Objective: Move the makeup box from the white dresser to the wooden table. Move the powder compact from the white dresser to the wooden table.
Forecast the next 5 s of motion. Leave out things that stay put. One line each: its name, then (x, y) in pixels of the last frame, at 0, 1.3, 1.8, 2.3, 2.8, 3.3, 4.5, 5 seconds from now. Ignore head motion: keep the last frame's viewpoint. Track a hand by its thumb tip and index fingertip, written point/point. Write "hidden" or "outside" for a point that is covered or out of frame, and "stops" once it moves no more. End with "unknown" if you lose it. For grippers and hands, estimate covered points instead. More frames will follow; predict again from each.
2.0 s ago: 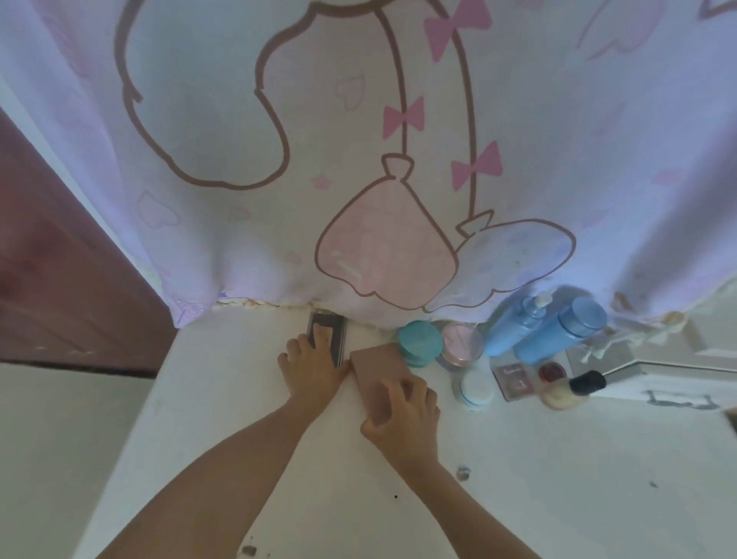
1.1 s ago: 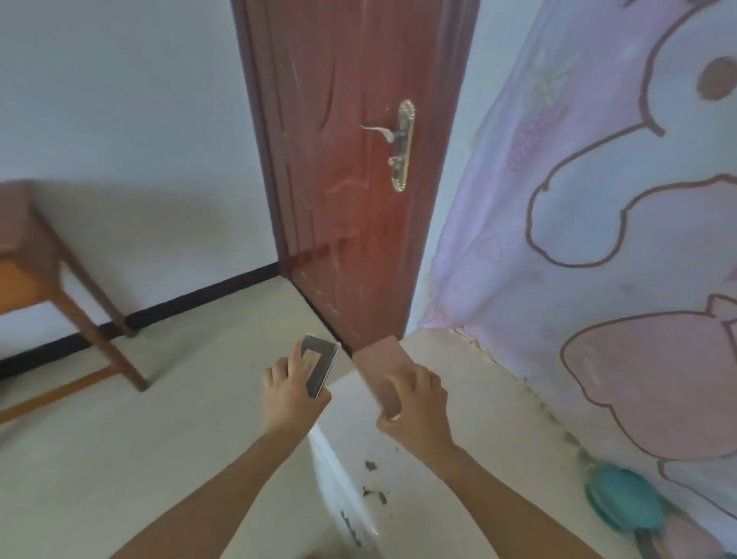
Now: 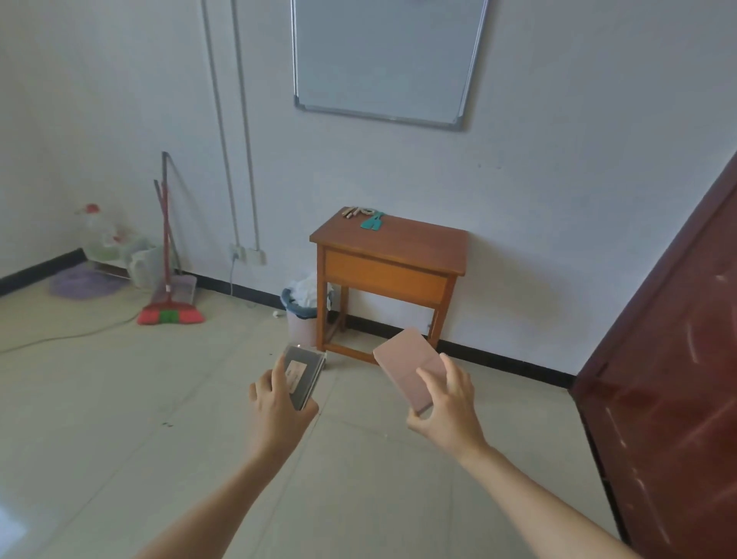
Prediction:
dark gray makeup case with label: (302, 376) (335, 225) (365, 222) (387, 216) (392, 212) (390, 211) stops
pink rectangular makeup box: (411, 367) (381, 226) (399, 224) (417, 216) (419, 215) (418, 214) (401, 214) (401, 214)
left hand: (308, 403)/(279, 354) (341, 236)/(322, 217) (370, 231)/(357, 215) (393, 224)/(379, 211) (397, 220)/(385, 209) (396, 218)/(385, 209) (367, 221)/(362, 218) (407, 217)/(404, 227)
right hand: (409, 425)/(420, 381) (375, 242)/(382, 231) (394, 236)/(401, 229) (412, 226)/(418, 221) (413, 224)/(419, 222) (413, 223)/(419, 219) (398, 222)/(408, 220) (434, 233)/(448, 233)

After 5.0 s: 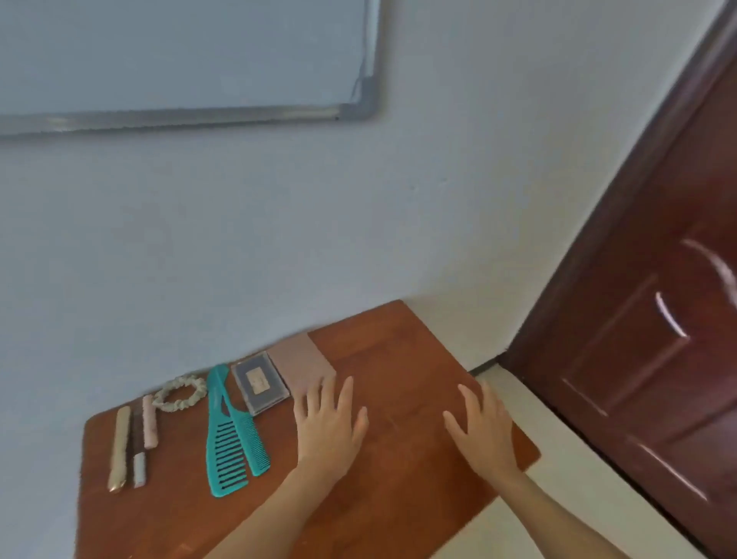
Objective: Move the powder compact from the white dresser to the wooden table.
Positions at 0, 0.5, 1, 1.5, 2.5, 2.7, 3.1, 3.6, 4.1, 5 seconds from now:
left hand: (360, 405)/(348, 410) outside unknown
right hand: (445, 406)/(461, 379) outside unknown

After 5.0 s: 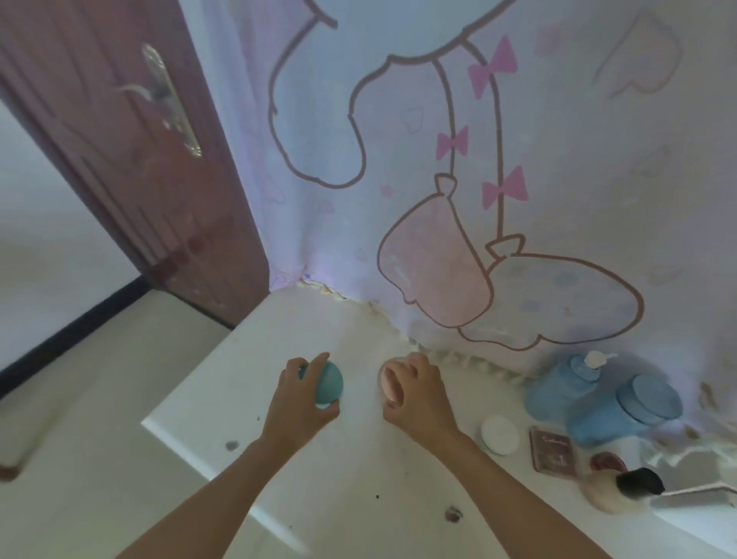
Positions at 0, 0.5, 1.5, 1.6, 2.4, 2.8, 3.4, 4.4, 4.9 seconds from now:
teal round powder compact: (324, 383) outside hidden hidden hidden outside outside outside outside
pink round powder compact: (395, 380) (56, 488) outside outside outside outside outside outside outside
left hand: (336, 401)/(325, 350) outside unknown
right hand: (384, 399)/(385, 361) (47, 517)/(42, 481) unknown

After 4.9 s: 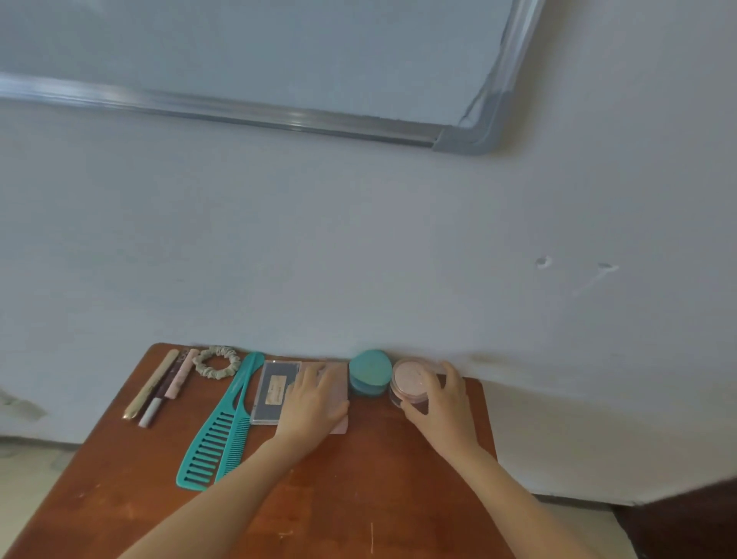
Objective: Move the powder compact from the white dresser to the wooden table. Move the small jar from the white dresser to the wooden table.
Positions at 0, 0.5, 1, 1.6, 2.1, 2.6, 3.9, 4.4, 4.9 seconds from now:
left hand: (345, 399)/(338, 362) (352, 434)/(347, 391) outside/(402, 539) unknown
right hand: (402, 406)/(417, 372) (438, 472)/(461, 434) outside unknown

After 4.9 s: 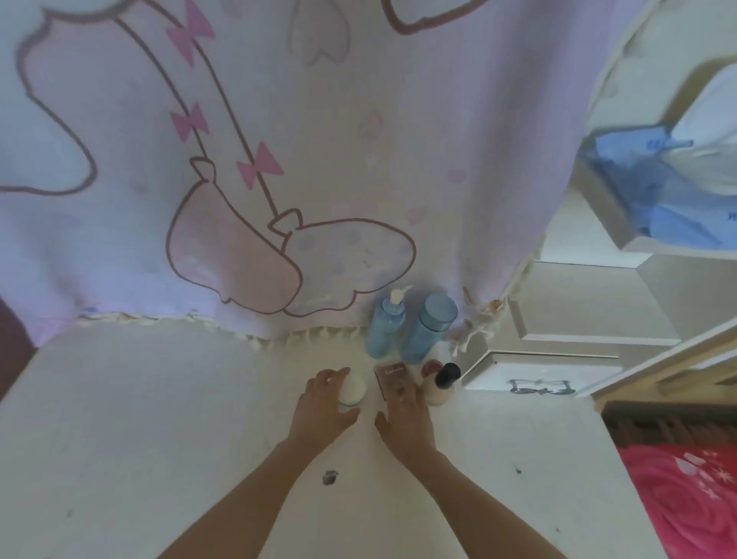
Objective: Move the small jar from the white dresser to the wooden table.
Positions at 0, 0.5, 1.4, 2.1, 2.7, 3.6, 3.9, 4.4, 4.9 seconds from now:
small white jar: (350, 390) (337, 387) (210, 555) hidden hidden hidden hidden hidden hidden
small clear square blush case: (395, 382) (388, 382) (286, 465) hidden hidden hidden hidden hidden hidden
left hand: (359, 408)/(345, 363) (348, 400)/(338, 356) (241, 557)/(176, 521) unknown
right hand: (381, 411)/(386, 369) (366, 444)/(385, 405) (301, 492)/(264, 433) unknown

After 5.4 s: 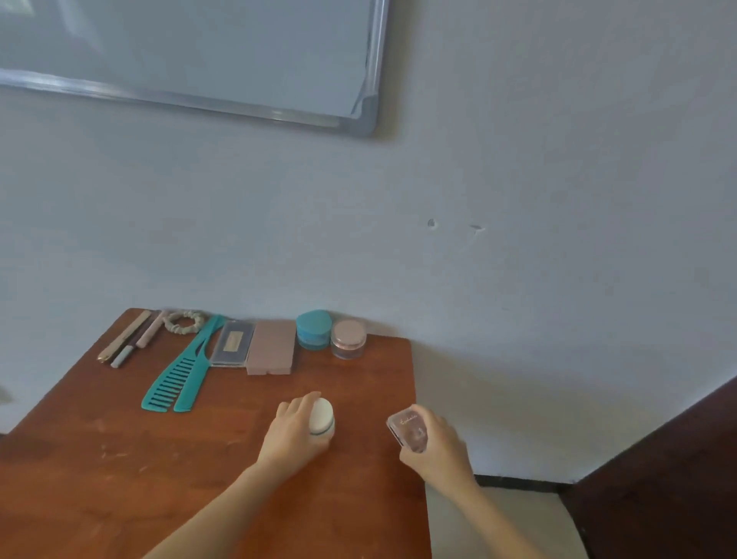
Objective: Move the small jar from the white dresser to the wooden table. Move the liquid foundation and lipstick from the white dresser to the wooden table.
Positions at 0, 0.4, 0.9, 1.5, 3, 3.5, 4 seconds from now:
small white jar: (319, 417) (375, 367) (380, 342) (375, 342) (375, 342) hidden hidden
small clear square blush case: (408, 429) (405, 391) (407, 346) (401, 337) (403, 346) hidden hidden
left hand: (336, 422)/(319, 385) (379, 380)/(382, 345) (376, 353)/(382, 323) (361, 367)/(375, 336) (510, 457)/(509, 431) outside unknown
right hand: (397, 447)/(406, 404) (399, 418)/(414, 389) (399, 368)/(409, 350) (394, 366)/(399, 346) (573, 539)/(609, 512) unknown

